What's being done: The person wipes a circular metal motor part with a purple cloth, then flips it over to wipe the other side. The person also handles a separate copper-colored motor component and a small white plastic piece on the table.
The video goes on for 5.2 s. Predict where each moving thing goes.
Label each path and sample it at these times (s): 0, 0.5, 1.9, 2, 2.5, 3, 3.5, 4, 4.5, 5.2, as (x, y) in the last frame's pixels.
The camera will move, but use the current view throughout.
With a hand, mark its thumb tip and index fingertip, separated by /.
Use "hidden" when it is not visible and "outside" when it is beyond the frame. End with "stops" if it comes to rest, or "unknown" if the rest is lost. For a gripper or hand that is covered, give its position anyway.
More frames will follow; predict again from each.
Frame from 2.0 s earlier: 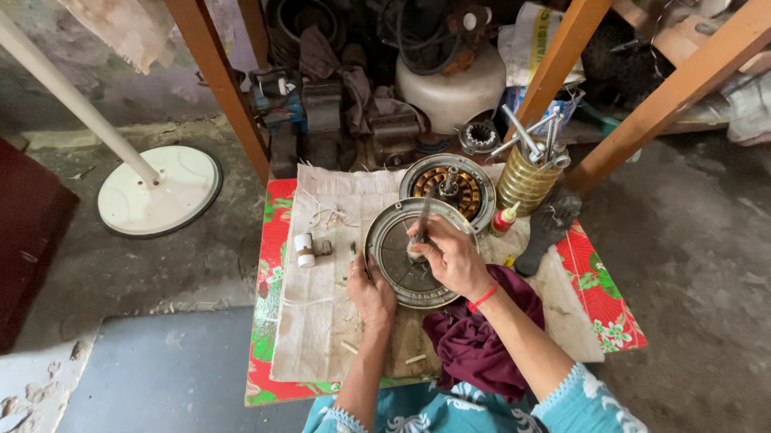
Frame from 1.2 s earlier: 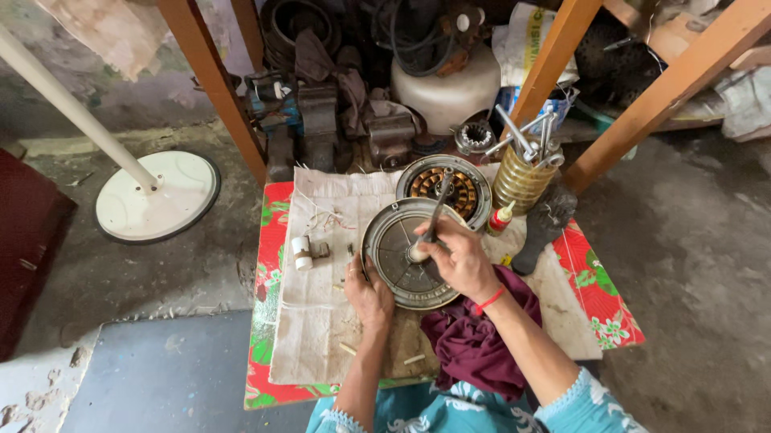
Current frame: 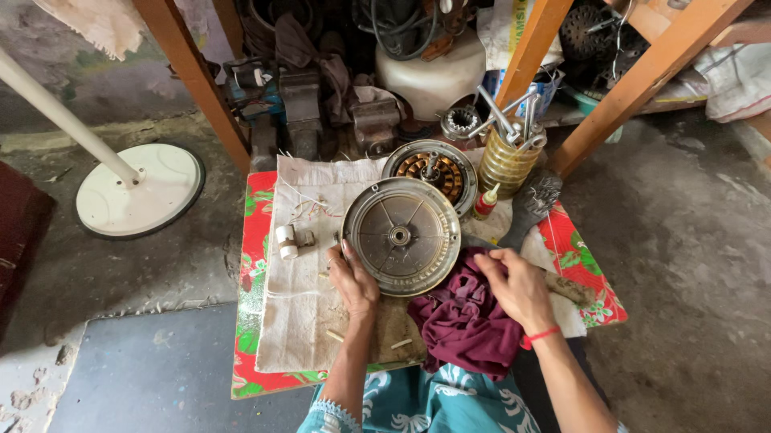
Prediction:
round metal motor cover: (400, 236) (385, 226) (385, 223) (386, 224) (386, 222) (386, 222) (385, 225) (389, 225) stops
left hand: (346, 243)/(350, 251) (357, 241)/(342, 251) (356, 245)/(339, 244) (356, 244)/(342, 243) (355, 243)/(340, 242) (355, 244)/(340, 245) (356, 245)/(340, 244) (357, 243)/(342, 241) stops
right hand: (480, 260)/(493, 255) (478, 255)/(489, 257) (439, 271)/(439, 238) (442, 261)/(455, 230) (490, 254)/(496, 232) (454, 217)/(469, 219) (428, 257)/(430, 238) (450, 246)/(437, 240) (443, 256)/(428, 256) (430, 267)/(422, 263)

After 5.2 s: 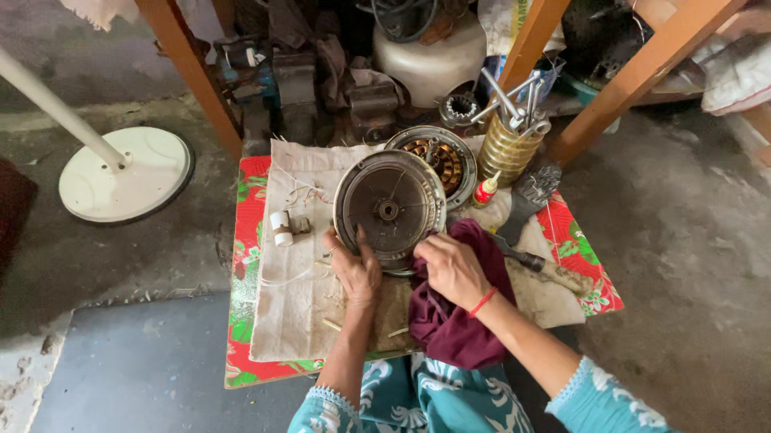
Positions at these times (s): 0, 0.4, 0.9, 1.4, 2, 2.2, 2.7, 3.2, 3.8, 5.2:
purple cloth: (458, 308) (470, 301) (474, 298) (475, 294) (477, 292) (464, 308) (475, 295) (474, 290) (473, 295) (458, 309)
right hand: (430, 256)/(421, 253) (408, 270)/(402, 265) (406, 271)/(405, 269) (416, 271)/(414, 263) (410, 270)/(399, 265) (427, 265)/(418, 260) (404, 266)/(400, 256) (405, 265)/(397, 262) (389, 260)/(385, 254) (442, 249)/(431, 244)

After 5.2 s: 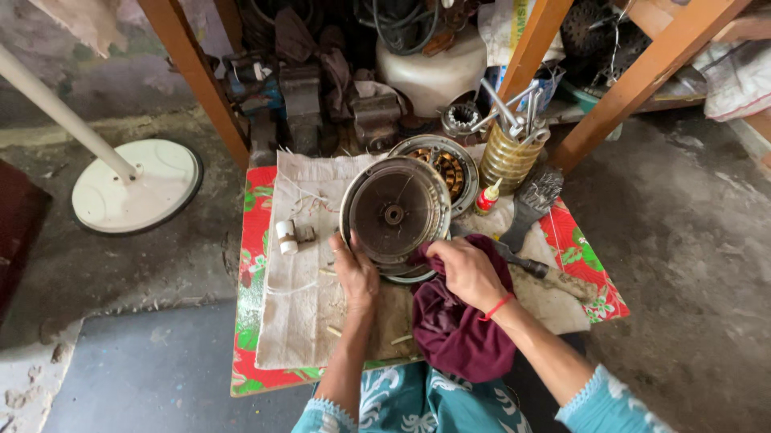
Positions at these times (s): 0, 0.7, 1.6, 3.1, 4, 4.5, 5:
round metal motor cover: (395, 213) (421, 225) (362, 209) (400, 210) stops
purple cloth: (460, 315) (459, 317) (462, 316) (474, 301) stops
left hand: (352, 236)/(348, 228) (380, 251)/(381, 225) (354, 227)/(361, 206) (350, 227)/(353, 226) (349, 229)/(357, 228) (350, 228)/(351, 219) (354, 228)/(357, 222)
right hand: (443, 255)/(433, 250) (441, 254)/(439, 243) (441, 254)/(442, 245) (405, 275)/(405, 273) (393, 267)/(388, 265) (411, 287)/(388, 267) (414, 285)/(397, 272)

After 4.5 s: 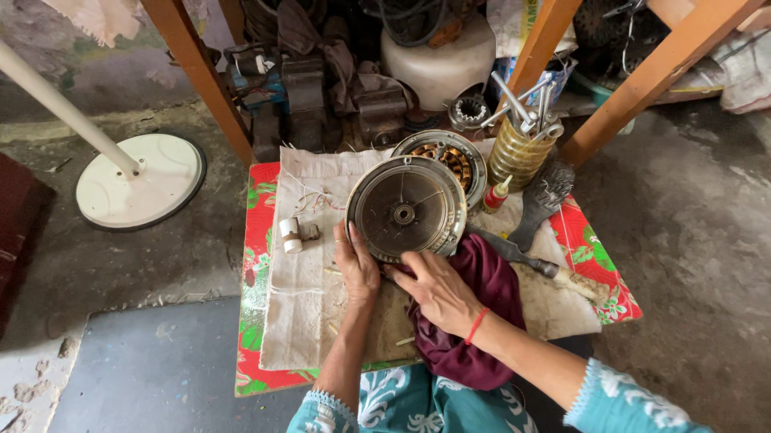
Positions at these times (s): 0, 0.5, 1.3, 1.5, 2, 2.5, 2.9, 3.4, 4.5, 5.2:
purple cloth: (479, 301) (474, 302) (466, 322) (466, 319) (478, 307) (472, 309) (461, 316) (471, 303) (476, 303) (460, 319)
left hand: (353, 226)/(354, 217) (357, 226)/(360, 221) (356, 226)/(361, 227) (356, 226)/(360, 228) (355, 227)/(360, 228) (356, 227)/(358, 227) (354, 226)/(356, 230) (352, 232)/(356, 231) (376, 233)/(371, 230) (371, 229)/(362, 220)
right hand: (416, 288)/(393, 267) (419, 285)/(401, 272) (469, 255)/(450, 251) (457, 254)/(443, 253) (415, 287)/(404, 270) (440, 287)/(430, 263) (450, 271)/(436, 254) (400, 297)/(384, 270) (426, 284)/(421, 271) (469, 245)/(462, 235)

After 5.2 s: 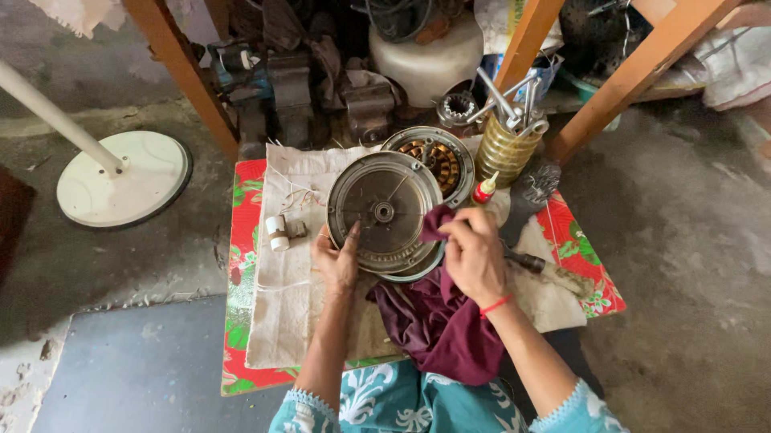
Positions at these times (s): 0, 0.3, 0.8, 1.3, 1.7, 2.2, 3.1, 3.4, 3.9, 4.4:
purple cloth: (446, 315) (439, 313) (436, 311) (446, 310) (457, 304) (441, 312) (442, 318) (441, 314) (447, 317) (439, 311)
left hand: (357, 227)/(348, 218) (350, 227)/(343, 221) (351, 226)/(346, 221) (355, 224)/(350, 225) (357, 224)/(347, 229) (375, 239)/(353, 225) (343, 209)/(333, 200) (368, 220)/(364, 195) (360, 236)/(351, 228) (351, 220)/(344, 215)
right hand: (454, 241)/(447, 231) (425, 266)/(419, 252) (420, 258)/(413, 250) (408, 274)/(401, 261) (403, 265)/(404, 258) (450, 233)/(460, 228) (454, 229)/(461, 231) (440, 245)/(453, 233) (447, 240)/(459, 222) (441, 237)/(435, 224)

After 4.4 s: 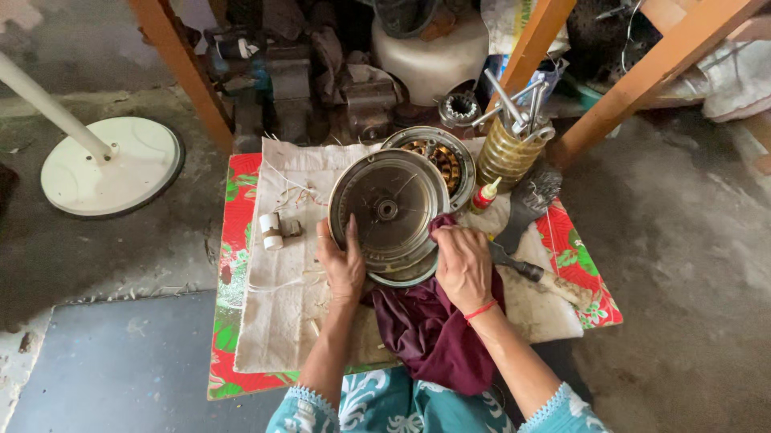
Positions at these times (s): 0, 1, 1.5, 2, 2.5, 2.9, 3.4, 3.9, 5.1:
right hand: (443, 243)/(437, 230) (432, 265)/(424, 243) (436, 261)/(421, 249) (505, 252)/(519, 230) (483, 300)/(483, 292) (484, 330)/(513, 317) (418, 263)/(418, 245) (410, 260)/(408, 252) (418, 279)/(405, 263)

